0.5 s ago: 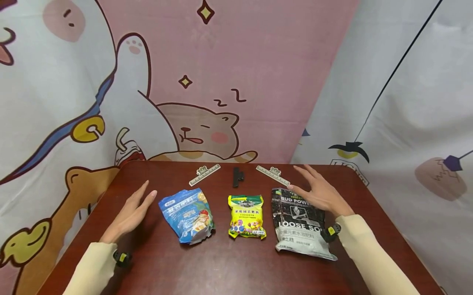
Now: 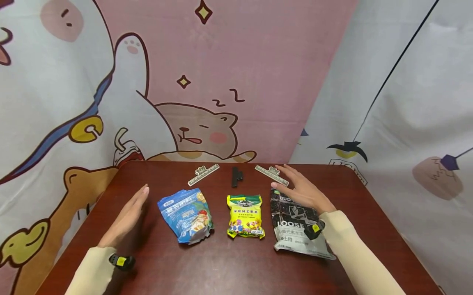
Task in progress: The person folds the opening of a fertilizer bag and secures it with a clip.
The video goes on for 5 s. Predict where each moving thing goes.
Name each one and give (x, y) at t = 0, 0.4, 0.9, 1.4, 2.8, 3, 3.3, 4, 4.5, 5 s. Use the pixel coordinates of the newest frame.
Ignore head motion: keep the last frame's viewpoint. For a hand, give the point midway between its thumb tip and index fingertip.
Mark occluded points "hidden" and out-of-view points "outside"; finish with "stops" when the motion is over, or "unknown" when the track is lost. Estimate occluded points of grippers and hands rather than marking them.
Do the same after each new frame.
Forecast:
left hand: (151, 189) (153, 191) (152, 194) (151, 198) (162, 212) (162, 213) (164, 213) (166, 212) (167, 211) (170, 208)
right hand: (280, 177) (266, 178) (248, 179) (234, 181) (209, 188) (207, 187) (205, 190) stops

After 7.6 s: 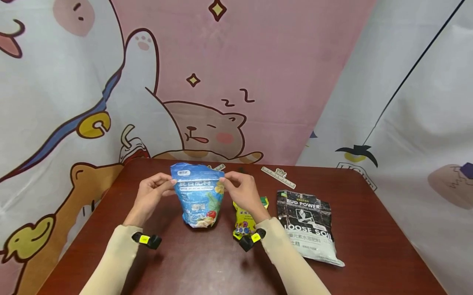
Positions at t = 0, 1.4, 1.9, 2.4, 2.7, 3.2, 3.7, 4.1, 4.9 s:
blue fertilizer bag: (199, 196) (200, 196) (201, 197) (201, 198) (201, 199) (202, 201) stops
left hand: (180, 181) (181, 180) (181, 179) (184, 183) (185, 186) (186, 189) (187, 188) (192, 188) (206, 191)
right hand: (224, 180) (223, 186) (222, 183) (221, 186) (221, 188) (222, 190) (222, 191) (217, 192) (206, 191)

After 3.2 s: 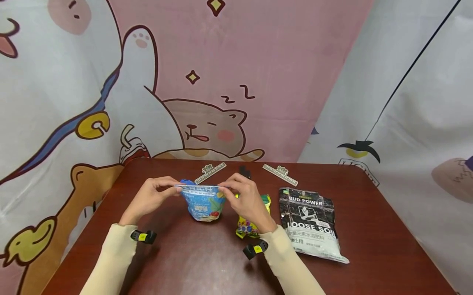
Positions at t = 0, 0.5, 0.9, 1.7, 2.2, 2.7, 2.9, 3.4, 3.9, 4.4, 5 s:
left hand: (187, 189) (189, 188) (193, 188) (207, 190) (207, 191) (204, 190) (204, 190) (198, 190) (197, 190) (196, 189) (193, 190)
right hand: (223, 189) (223, 190) (219, 191) (207, 190) (208, 191) (213, 190) (213, 190) (215, 189) (216, 189) (218, 189) (220, 189)

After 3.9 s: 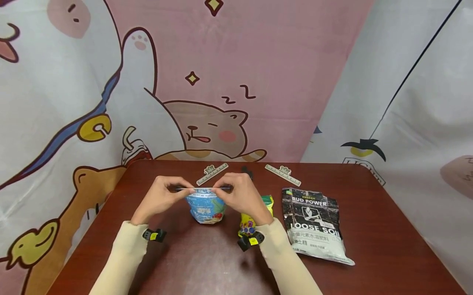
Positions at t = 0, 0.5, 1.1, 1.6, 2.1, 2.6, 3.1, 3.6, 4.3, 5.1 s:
left hand: (198, 191) (197, 191) (194, 191) (191, 191) (190, 190) (187, 190) (187, 190) (183, 181) (195, 172) (208, 169)
right hand: (217, 190) (219, 190) (221, 191) (225, 191) (225, 190) stops

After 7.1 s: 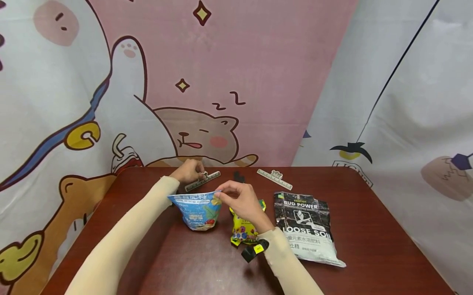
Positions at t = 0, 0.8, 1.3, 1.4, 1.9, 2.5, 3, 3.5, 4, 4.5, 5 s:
white piano-pattern clip: (202, 179) (200, 179) (193, 177) (192, 177) (188, 174) (184, 172) (184, 175) (183, 177) (185, 181) (189, 186) (194, 188)
left hand: (209, 176) (205, 175) (198, 175) (197, 175) (192, 171) (187, 168) (187, 170) (186, 171) (187, 175) (192, 181) (198, 184)

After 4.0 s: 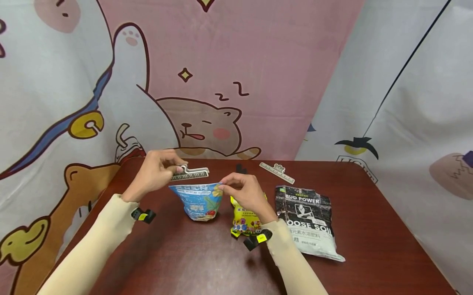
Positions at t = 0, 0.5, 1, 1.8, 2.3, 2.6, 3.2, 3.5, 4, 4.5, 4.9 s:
white piano-pattern clip: (186, 173) (189, 177) (194, 180) (197, 182) (197, 183) (197, 182) (195, 183) stops
left hand: (189, 167) (193, 173) (199, 177) (205, 180) (205, 181) (206, 182) (190, 188) (184, 187) (180, 185) (179, 184) (177, 181)

